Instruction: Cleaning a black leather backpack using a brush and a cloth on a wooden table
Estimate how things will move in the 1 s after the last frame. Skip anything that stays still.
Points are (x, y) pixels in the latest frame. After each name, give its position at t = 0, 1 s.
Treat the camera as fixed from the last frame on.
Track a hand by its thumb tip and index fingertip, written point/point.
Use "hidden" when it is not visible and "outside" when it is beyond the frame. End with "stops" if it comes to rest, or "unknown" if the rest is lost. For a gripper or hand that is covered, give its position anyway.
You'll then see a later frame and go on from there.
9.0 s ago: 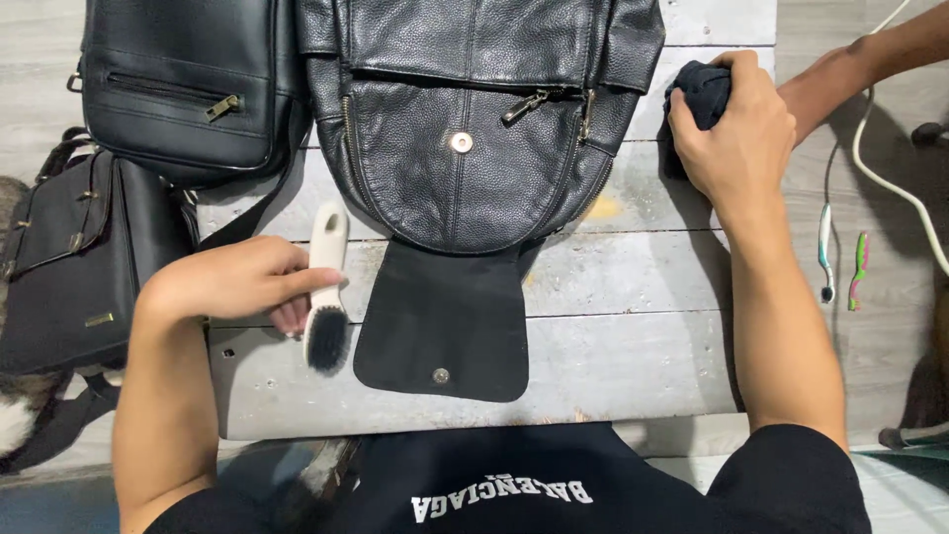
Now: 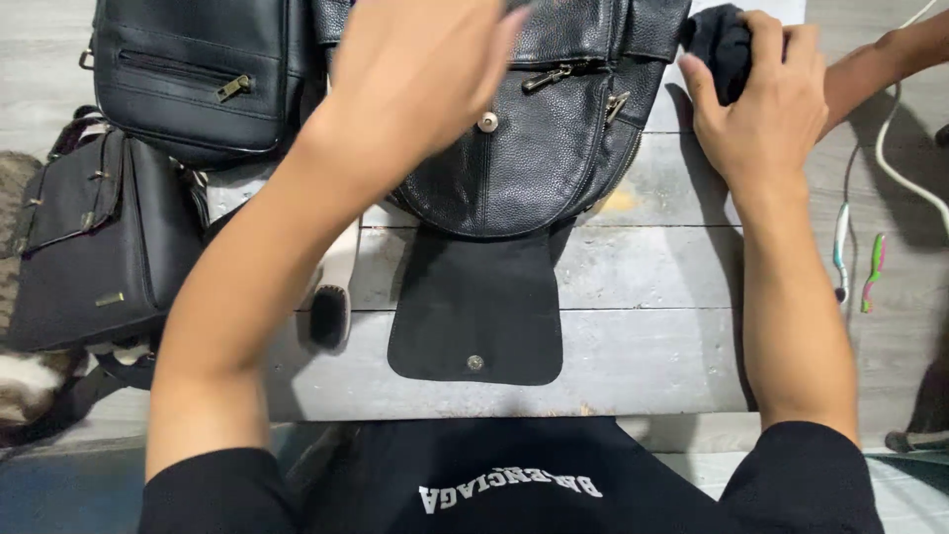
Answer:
white-handled cleaning brush: (335, 282) (330, 210)
left hand: (524, 10)/(484, 30) (364, 213)/(319, 146)
right hand: (688, 60)/(741, 24) (646, 139)/(670, 97)

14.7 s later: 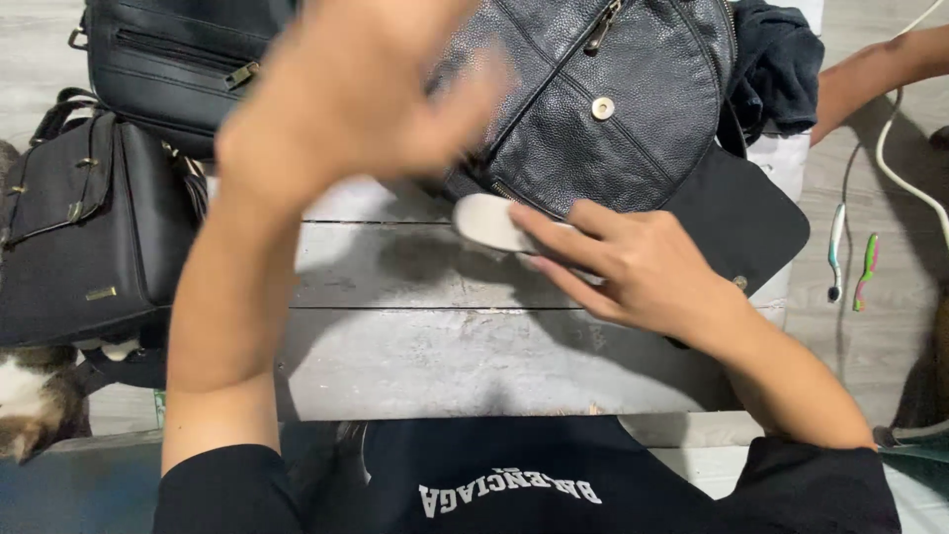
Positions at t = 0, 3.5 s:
white-handled cleaning brush: (526, 237) (446, 403)
dark crumpled cloth: (776, 71) (550, 189)
right hand: (544, 263)/(520, 210) (532, 166)/(556, 128)

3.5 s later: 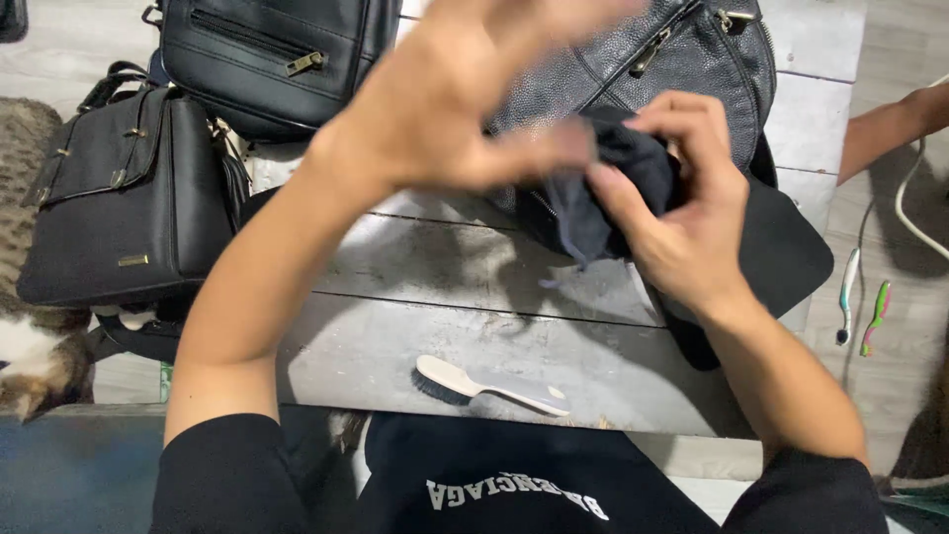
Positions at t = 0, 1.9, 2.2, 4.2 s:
white-handled cleaning brush: (489, 387) (829, 60) (802, 57) outside
dark crumpled cloth: (611, 190) (362, 230) stops
black pebbled leather backpack: (645, 82) (599, 105) (594, 106) (655, 25)
right hand: (600, 164)/(628, 130) (743, 89)/(787, 84) (716, 89)/(778, 86) (855, 38)/(859, 22)

